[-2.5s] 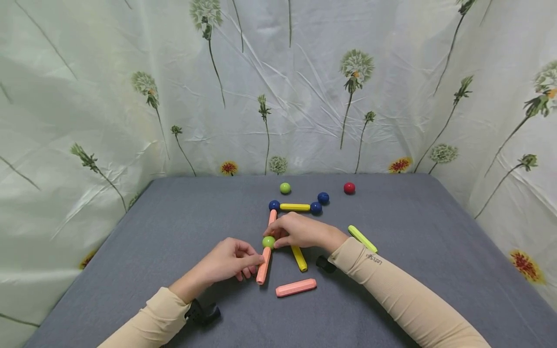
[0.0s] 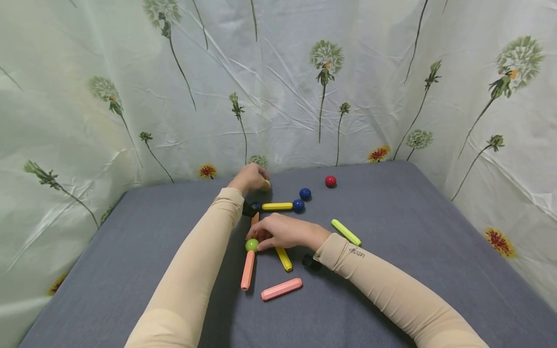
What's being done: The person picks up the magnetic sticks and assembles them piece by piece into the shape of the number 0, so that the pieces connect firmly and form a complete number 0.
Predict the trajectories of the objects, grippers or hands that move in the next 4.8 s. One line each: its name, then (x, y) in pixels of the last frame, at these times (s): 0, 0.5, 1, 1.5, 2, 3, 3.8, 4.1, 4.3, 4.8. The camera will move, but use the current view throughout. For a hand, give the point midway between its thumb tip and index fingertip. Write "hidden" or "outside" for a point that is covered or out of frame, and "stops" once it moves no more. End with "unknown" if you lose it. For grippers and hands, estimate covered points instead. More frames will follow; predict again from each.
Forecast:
green magnetic ball: (267, 186) (256, 184) (244, 201) (235, 229) (230, 259) (234, 301) (237, 300) stops
left hand: (267, 184) (255, 186) (244, 201) (235, 229) (230, 260) (232, 306) (235, 303) stops

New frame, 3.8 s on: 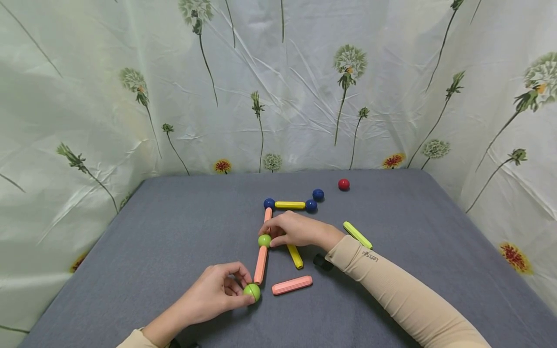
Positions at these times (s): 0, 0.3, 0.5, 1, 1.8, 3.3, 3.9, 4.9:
right hand: (261, 243) (261, 244) (261, 243) (261, 244) (264, 243) (301, 284) (302, 288) (309, 301)

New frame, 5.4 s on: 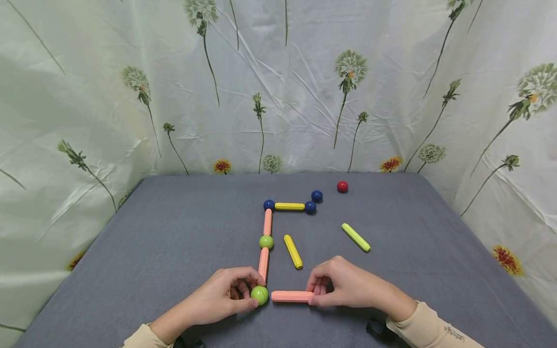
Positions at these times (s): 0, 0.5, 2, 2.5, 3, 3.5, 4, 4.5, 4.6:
right hand: (307, 302) (304, 304) (310, 270) (319, 229) (319, 199) (316, 191) stops

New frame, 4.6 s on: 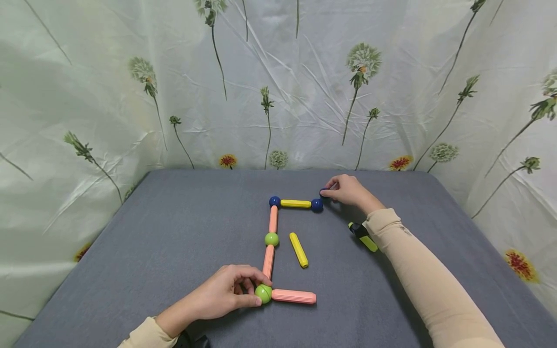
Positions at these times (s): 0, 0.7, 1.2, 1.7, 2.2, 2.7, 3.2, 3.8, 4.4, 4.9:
blue magnetic ball: (324, 193) (333, 201) (333, 218) (333, 243) (333, 268) (330, 283) (327, 291) (324, 296) stops
right hand: (322, 193) (331, 203) (331, 220) (331, 245) (330, 271) (328, 286) (324, 293) (322, 298) stops

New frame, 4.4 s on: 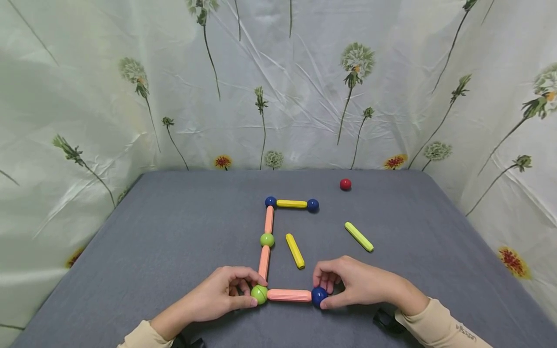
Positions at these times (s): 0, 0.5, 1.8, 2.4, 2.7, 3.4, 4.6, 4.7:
yellow magnetic stick: (295, 250) (295, 250) (295, 250) (295, 250) (296, 251) (298, 250) (311, 246) (314, 249)
left hand: (259, 298) (260, 298) (259, 295) (298, 309) (307, 309) (307, 305) (314, 308) (316, 308)
right hand: (317, 299) (315, 301) (312, 270) (292, 245) (292, 246) (293, 249) (306, 244) (309, 246)

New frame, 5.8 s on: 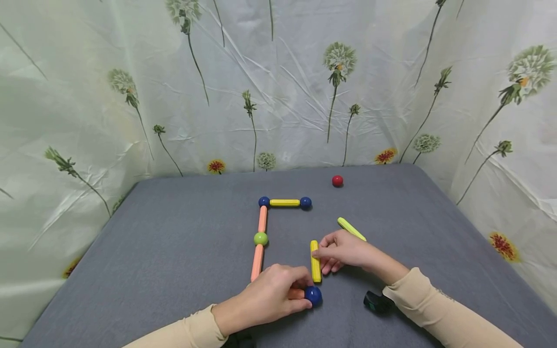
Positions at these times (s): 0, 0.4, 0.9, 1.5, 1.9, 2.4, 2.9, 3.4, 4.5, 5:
right hand: (312, 258) (310, 261) (309, 262) (309, 263) (311, 256) (323, 225) (339, 192) (340, 180) (334, 178) (333, 183)

